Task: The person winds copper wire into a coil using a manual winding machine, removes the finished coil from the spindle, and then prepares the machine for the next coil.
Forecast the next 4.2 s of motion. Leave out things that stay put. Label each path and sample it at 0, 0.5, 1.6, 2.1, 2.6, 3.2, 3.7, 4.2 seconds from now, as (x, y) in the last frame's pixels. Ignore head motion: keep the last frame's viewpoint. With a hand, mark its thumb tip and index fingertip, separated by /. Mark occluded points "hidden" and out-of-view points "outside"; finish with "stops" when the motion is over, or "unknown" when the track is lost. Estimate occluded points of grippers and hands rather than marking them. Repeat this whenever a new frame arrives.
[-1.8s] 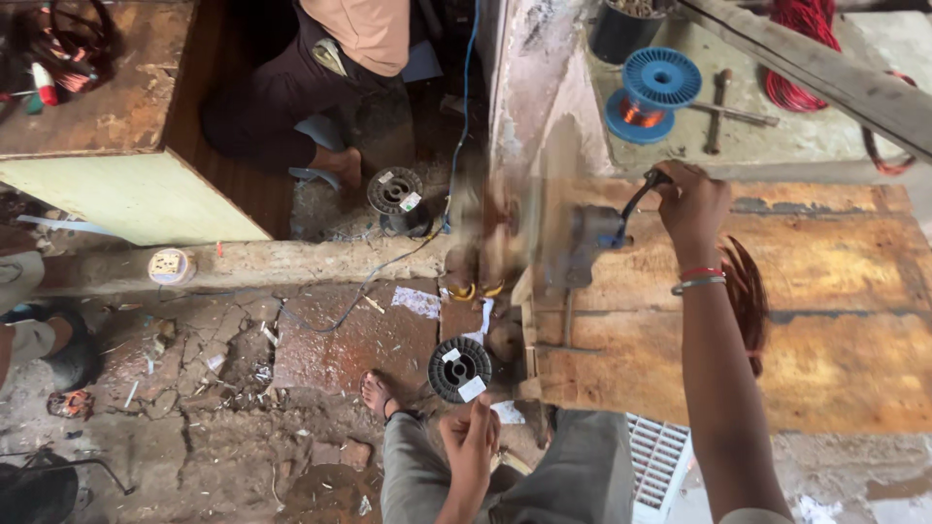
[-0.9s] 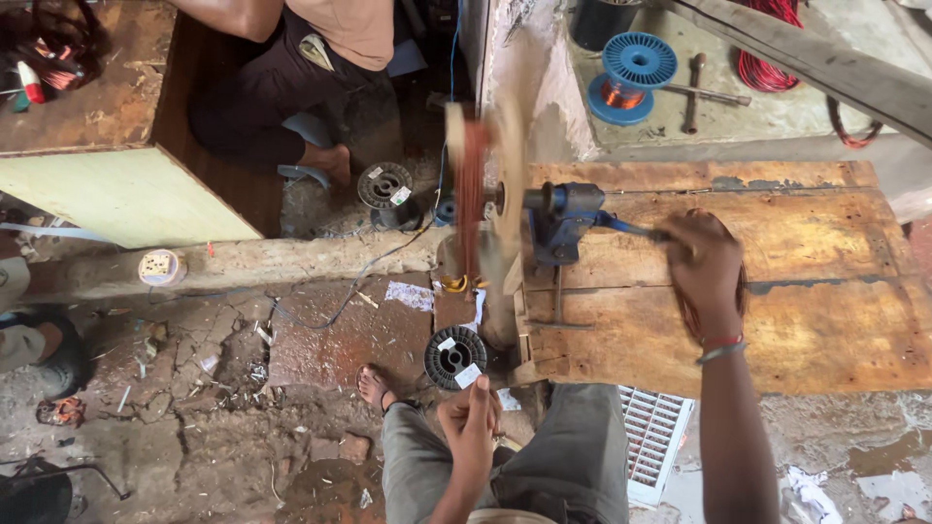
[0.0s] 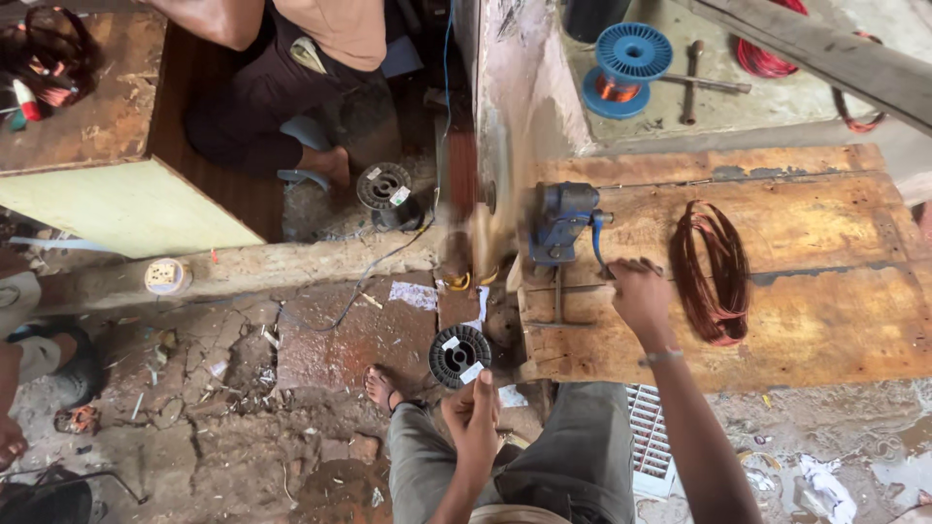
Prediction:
winding machine crank handle: (607, 271) (650, 174) (662, 209) (610, 196) (605, 259) (632, 262) stops
wooden winding form with pegs: (495, 196) (506, 198) (501, 195) (517, 209) (510, 228) (525, 179) hidden hidden
copper wire coil: (462, 178) (479, 188) (469, 190) (479, 202) (477, 229) (484, 198) hidden hidden
left hand: (483, 374)/(487, 415) (484, 371)/(487, 412) (481, 374)/(494, 414) (477, 331)/(483, 366) (484, 304)/(490, 329) (501, 219)/(504, 174) (482, 192)/(487, 171) (464, 219)/(470, 185)
right hand: (622, 278)/(610, 270) (661, 176)/(653, 158) (675, 204)/(665, 196) (609, 192)/(606, 184) (617, 271)/(601, 259) (565, 200)/(557, 184) (484, 198)/(475, 174) (486, 203)/(495, 211)

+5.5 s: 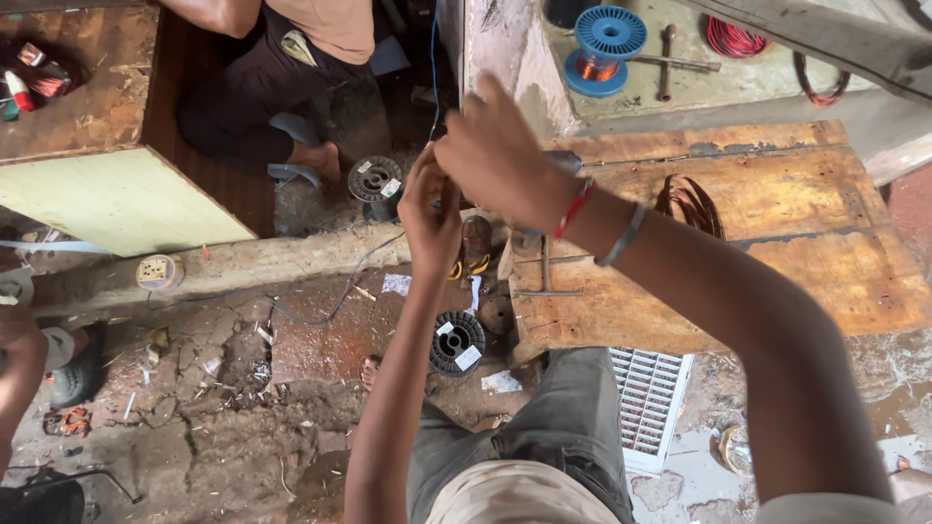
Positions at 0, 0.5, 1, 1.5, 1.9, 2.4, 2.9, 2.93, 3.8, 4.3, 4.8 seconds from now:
wooden winding form with pegs: hidden (499, 179) (499, 179) (496, 183) (492, 148) stops
copper wire coil: hidden (464, 181) (464, 181) (461, 185) (467, 179) (456, 173) (443, 169) (441, 169) (511, 305) (500, 319) (510, 312)
left hand: (448, 189)/(455, 169) (482, 209)/(490, 211) (352, 257)/(386, 255) (460, 213)/(470, 218) (446, 191)/(447, 184) (486, 85)/(473, 106) (467, 67)/(447, 102) (459, 66)/(442, 102) (499, 314)/(505, 311) (490, 331)/(500, 318) (487, 325)/(495, 313)
right hand: (458, 165)/(471, 163) (638, 224)/(623, 231) (573, 306)/(567, 309) (532, 207)/(536, 200) (509, 283)/(502, 274) (454, 236)/(444, 237) (445, 235)/(436, 230) (443, 234)/(435, 228) (523, 315)/(521, 309) (532, 315)/(518, 309) (520, 291)/(519, 300)

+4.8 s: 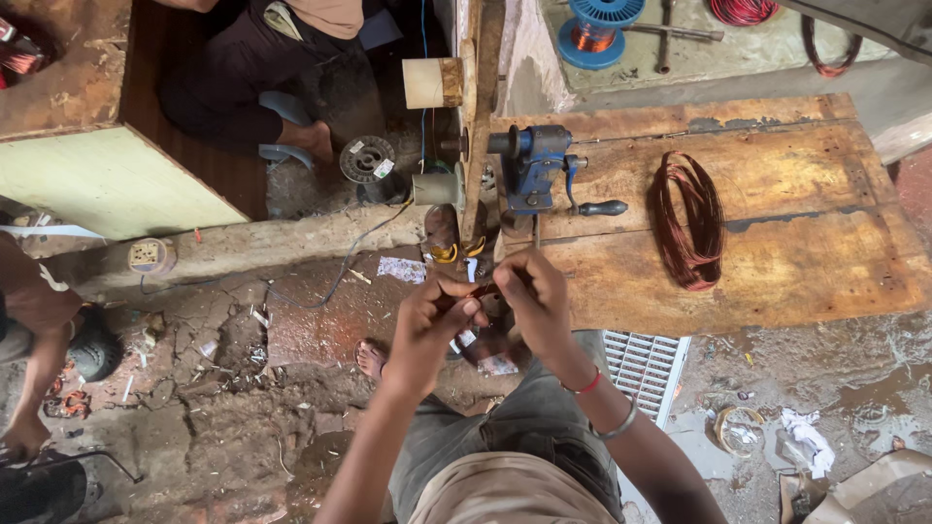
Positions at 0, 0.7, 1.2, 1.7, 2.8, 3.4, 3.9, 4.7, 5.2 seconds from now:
winding machine crank handle: (600, 208) (600, 208) (600, 208) (600, 208) (583, 204) (592, 209) (610, 128) (575, 151) (577, 225)
wooden winding form with pegs: (473, 131) (473, 131) (473, 131) (473, 131) (459, 122) (464, 140) (474, 132) (470, 167) (461, 158)
copper wire coil: (485, 291) (477, 299) (479, 312) (475, 311) (681, 211) stops
copper wire coil: hidden hidden hidden hidden hidden hidden hidden (438, 171) (430, 143)
left hand: (464, 304)/(472, 293) (452, 308)/(467, 297) (453, 322)/(470, 314) (388, 268)/(382, 247) (419, 198)/(439, 211) (435, 324)/(457, 354) (446, 329)/(458, 361) (457, 325)/(469, 360) (447, 326)/(464, 363)
right hand: (497, 270)/(497, 279) (488, 285)/(486, 272) (493, 306)/(491, 312) (569, 355)/(552, 356) (561, 196)/(569, 207) (570, 203)/(580, 224) (602, 114)/(613, 131) (575, 153)/(576, 125) (579, 240)/(581, 222)

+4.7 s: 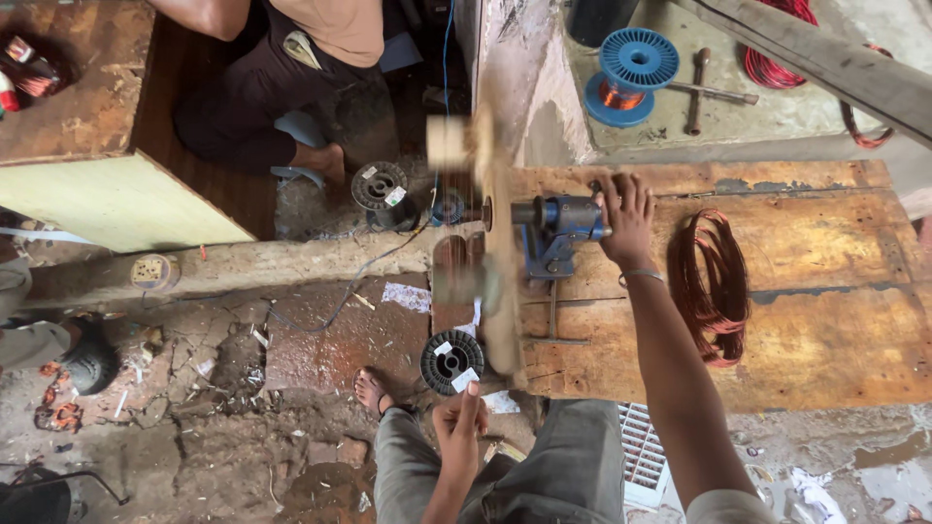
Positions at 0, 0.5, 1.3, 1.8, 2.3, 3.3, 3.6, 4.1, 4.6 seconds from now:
winding machine crank handle: (603, 201) (600, 282) (639, 164) (598, 247) (649, 246) (612, 297) (661, 249) (611, 189) (619, 301)
copper wire coil: (457, 211) (452, 185) (484, 211) (462, 202) (457, 185) (480, 221) (472, 203) (487, 206) (463, 206)
right hand: (603, 204)/(606, 175) (602, 297)/(605, 278) (647, 169)/(641, 155) (602, 259)/(599, 255) (668, 250)/(662, 235) (628, 303)/(619, 290) (680, 255)/(671, 238) (611, 186)/(605, 182) (639, 309)/(622, 294)

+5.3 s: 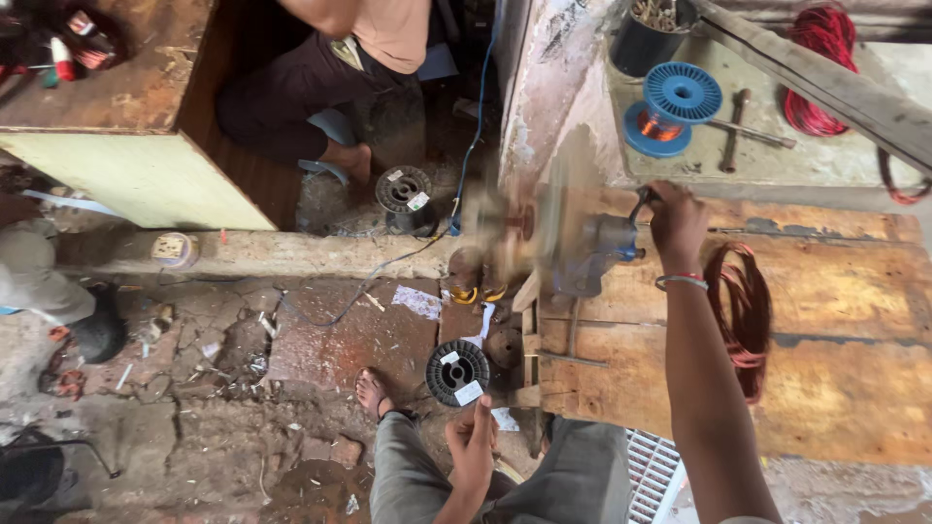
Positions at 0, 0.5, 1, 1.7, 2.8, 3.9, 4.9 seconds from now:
winding machine crank handle: (648, 195) (625, 316) (689, 219) (623, 294) (635, 255) (625, 224) (670, 191)
wooden winding form with pegs: (542, 226) (523, 225) (532, 232) (524, 220) (528, 224) stops
copper wire coil: (513, 221) (492, 208) (503, 241) (502, 215) (490, 217) (495, 227) (504, 235)
left hand: (484, 401)/(492, 434) (478, 409)/(483, 449) (473, 406)/(479, 441) (479, 398)/(490, 436) (469, 404)/(470, 446) (471, 393)/(475, 435) (485, 397)/(484, 434)
right hand: (649, 195)/(649, 188) (641, 331)/(630, 318) (702, 225)/(695, 206) (638, 312)/(622, 299) (629, 270)/(629, 260) (628, 221)/(624, 213) (685, 200)/(680, 177)

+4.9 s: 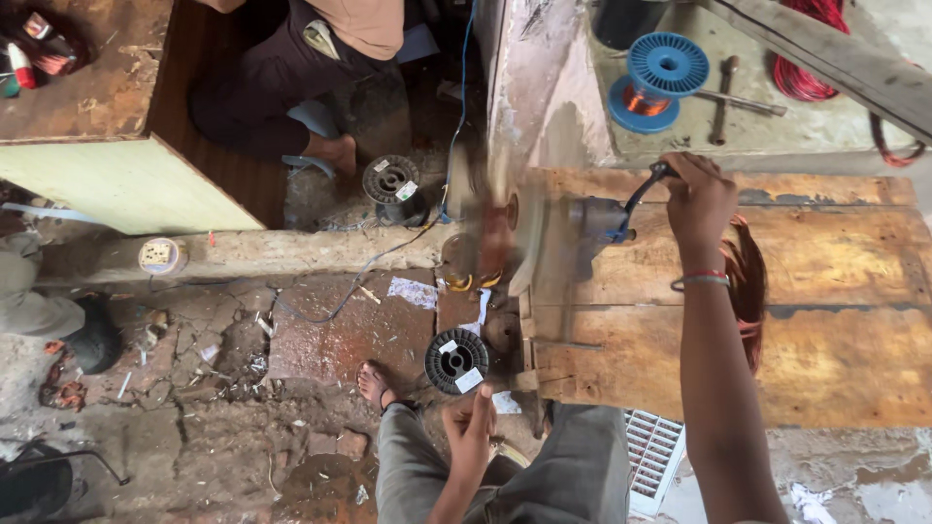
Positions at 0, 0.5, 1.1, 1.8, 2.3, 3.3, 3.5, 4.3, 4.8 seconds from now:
winding machine crank handle: (660, 170) (613, 261) (684, 196) (621, 285) (679, 201) (677, 273) (683, 195) (636, 302) (672, 170)
copper wire coil: (494, 226) (478, 193) (494, 227) (478, 204) (486, 227) (483, 212) (491, 224) (477, 202) (486, 206)
left hand: (486, 390)/(488, 427) (487, 388)/(491, 426) (485, 391)/(488, 430) (481, 393)/(484, 434) (483, 394)/(483, 437) (481, 399)/(484, 444) (484, 396)/(485, 440) (484, 405)/(488, 450) (489, 397)/(490, 437)
right hand: (675, 179)/(669, 155) (626, 280)/(614, 268) (700, 200)/(694, 183) (635, 297)/(623, 287) (706, 208)/(690, 189) (698, 283)/(679, 273) (707, 204)/(692, 180) (661, 319)/(642, 298) (679, 179)/(673, 157)

